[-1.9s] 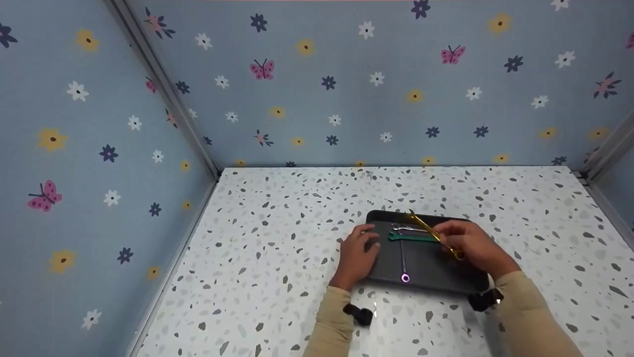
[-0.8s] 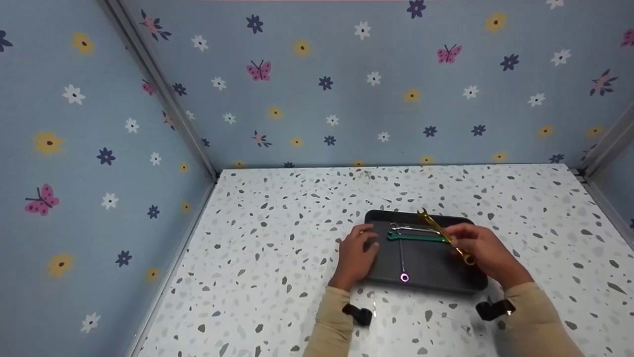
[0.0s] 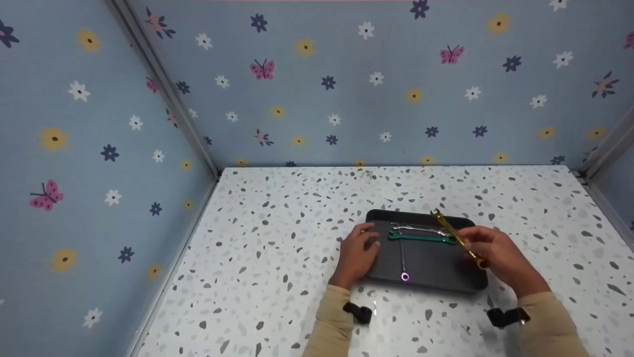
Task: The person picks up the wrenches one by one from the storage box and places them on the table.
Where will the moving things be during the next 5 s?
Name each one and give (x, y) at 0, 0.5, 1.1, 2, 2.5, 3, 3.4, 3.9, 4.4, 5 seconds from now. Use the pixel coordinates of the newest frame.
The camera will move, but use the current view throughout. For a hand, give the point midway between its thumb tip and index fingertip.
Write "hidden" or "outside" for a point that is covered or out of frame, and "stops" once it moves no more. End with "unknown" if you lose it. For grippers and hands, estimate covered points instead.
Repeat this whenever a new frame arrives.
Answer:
gold wrench: (460, 239) (467, 241) (476, 245) (496, 247) (507, 248) (521, 254) (524, 257) (526, 260) (522, 261) (520, 265)
right hand: (454, 236) (462, 238) (470, 242) (489, 243) (499, 245) (511, 250) (512, 252) (515, 254) stops

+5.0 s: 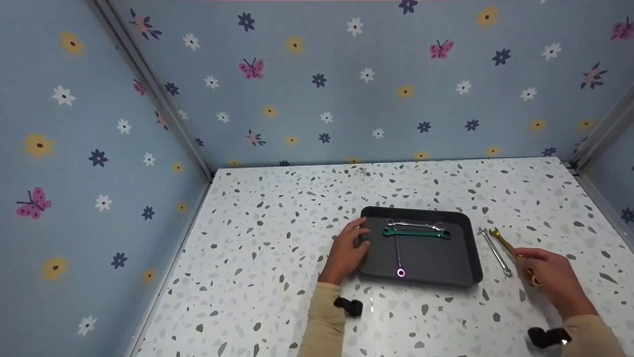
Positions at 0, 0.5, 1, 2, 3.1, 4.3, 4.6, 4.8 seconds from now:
right hand: (508, 251) (510, 255) (507, 252) (496, 238) (451, 225) (426, 219) (421, 216) (420, 214)

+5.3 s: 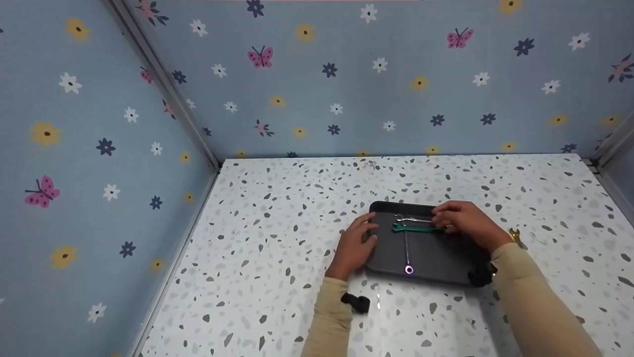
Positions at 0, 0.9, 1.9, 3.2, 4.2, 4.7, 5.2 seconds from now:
right hand: (426, 210) (420, 217) (421, 222) (419, 227) stops

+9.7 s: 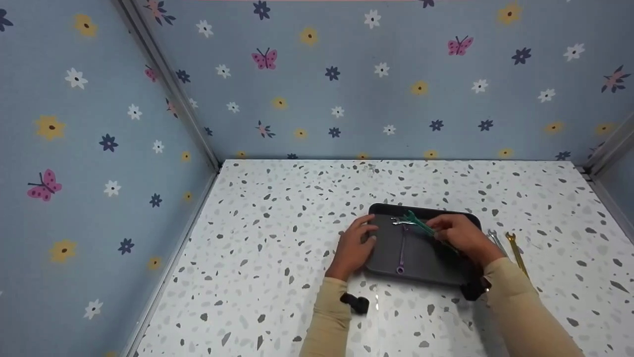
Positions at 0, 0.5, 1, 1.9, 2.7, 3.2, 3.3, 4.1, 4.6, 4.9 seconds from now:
green wrench: (434, 233) (436, 231) (442, 233) (455, 237) (468, 239) (479, 240) (480, 240) (492, 242) (505, 246) (515, 250)
right hand: (424, 226) (427, 224) (433, 224) (443, 225) (457, 228) (467, 227) (468, 227) (480, 228) (494, 232) (502, 237)

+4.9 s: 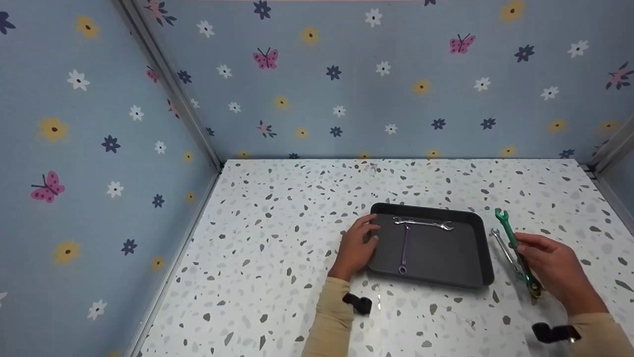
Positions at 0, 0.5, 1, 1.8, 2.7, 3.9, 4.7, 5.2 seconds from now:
green wrench: (518, 249) (533, 254) (540, 256) (543, 260) (540, 264) stops
right hand: (505, 236) (516, 237) (523, 241) (528, 242) (530, 247) (534, 250) (538, 248) (542, 248)

